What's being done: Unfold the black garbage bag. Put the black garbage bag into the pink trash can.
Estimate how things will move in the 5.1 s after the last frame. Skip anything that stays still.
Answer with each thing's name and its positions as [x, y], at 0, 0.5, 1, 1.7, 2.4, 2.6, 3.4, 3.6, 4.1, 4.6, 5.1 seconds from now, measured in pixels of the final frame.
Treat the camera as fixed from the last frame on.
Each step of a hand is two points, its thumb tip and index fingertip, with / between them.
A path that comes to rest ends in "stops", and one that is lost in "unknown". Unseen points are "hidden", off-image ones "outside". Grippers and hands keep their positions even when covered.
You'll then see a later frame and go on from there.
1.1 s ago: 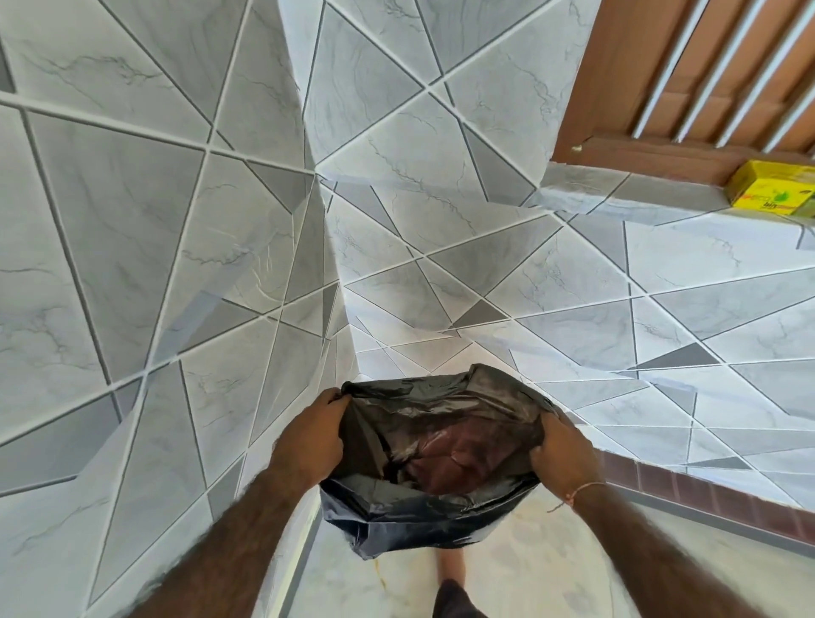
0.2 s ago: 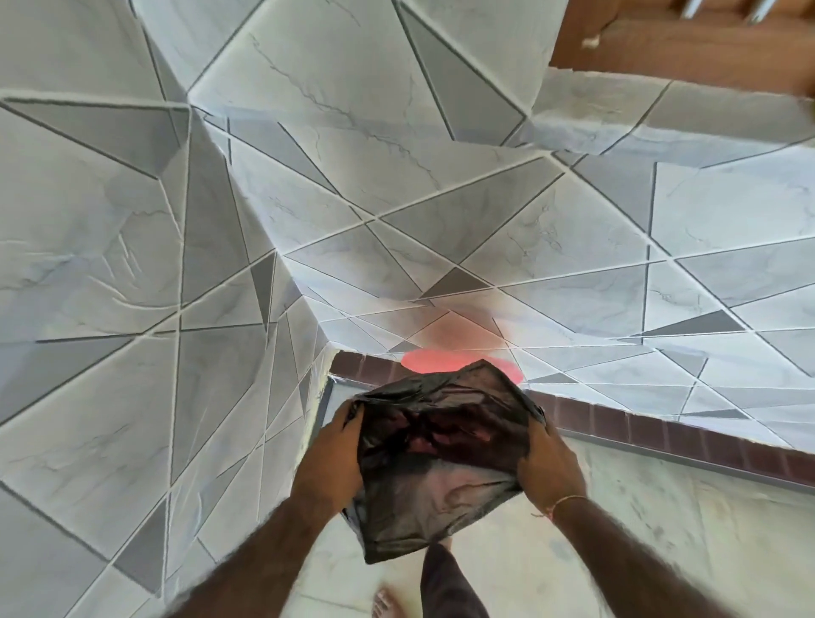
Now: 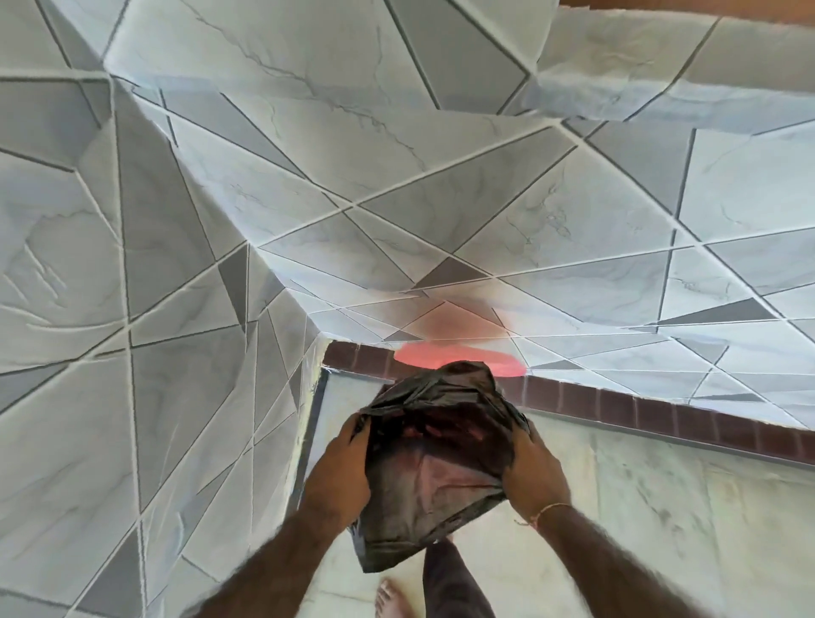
black garbage bag: [433, 461] [430, 441] [463, 447] [449, 432] [442, 465] [440, 465] [445, 431] stops
left hand: [361, 468]/[371, 415] [403, 440]/[400, 408] [475, 486]/[484, 446] [431, 460]/[436, 419] [390, 499]/[380, 451] [390, 488]/[376, 449] [397, 400]/[399, 391] [413, 379]/[406, 387] [411, 383]/[407, 400] [391, 406]/[390, 415] [387, 415]/[392, 425]
right hand: [506, 455]/[497, 416] [491, 448]/[481, 417] [508, 447]/[510, 429] [488, 447]/[494, 437] [488, 492]/[514, 461] [489, 496]/[508, 465] [503, 405]/[507, 398] [501, 395]/[505, 402] [502, 413]/[500, 425] [519, 453]/[508, 448] [507, 427]/[497, 440]

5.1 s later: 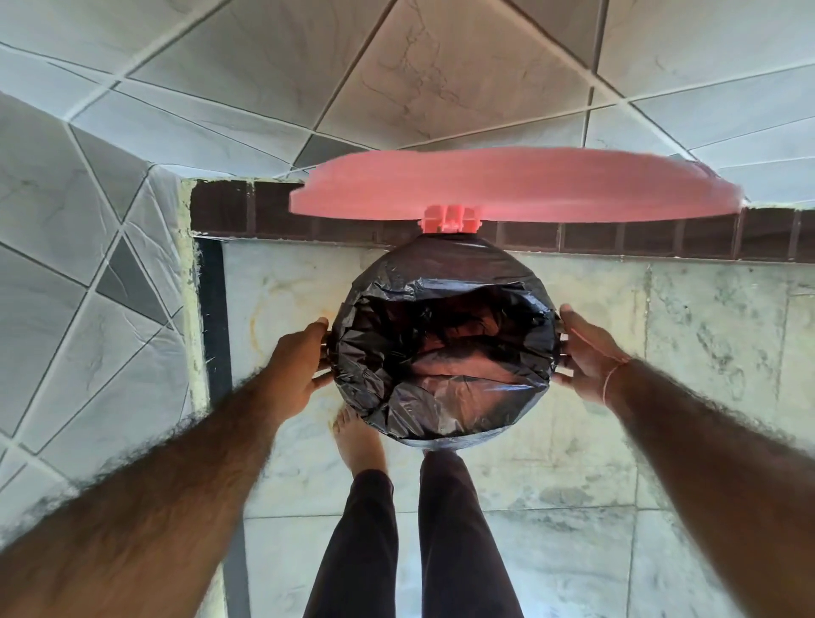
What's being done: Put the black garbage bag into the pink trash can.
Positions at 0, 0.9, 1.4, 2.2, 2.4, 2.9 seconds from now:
black garbage bag: [446, 342] [450, 350] [444, 346] [447, 360] [447, 374] [447, 374]
pink trash can lid: [512, 183] [512, 183] [512, 183] [512, 183] [512, 183] [482, 262]
left hand: [326, 323]/[340, 340] [324, 327]/[333, 337] [406, 439]/[409, 443] [306, 333]/[317, 335] [305, 310]/[321, 328] [269, 201]/[310, 229]
right hand: [555, 308]/[537, 334] [577, 328]/[574, 337] [500, 416]/[469, 427] [579, 311]/[540, 331] [610, 280]/[573, 297] [698, 192]/[632, 234]

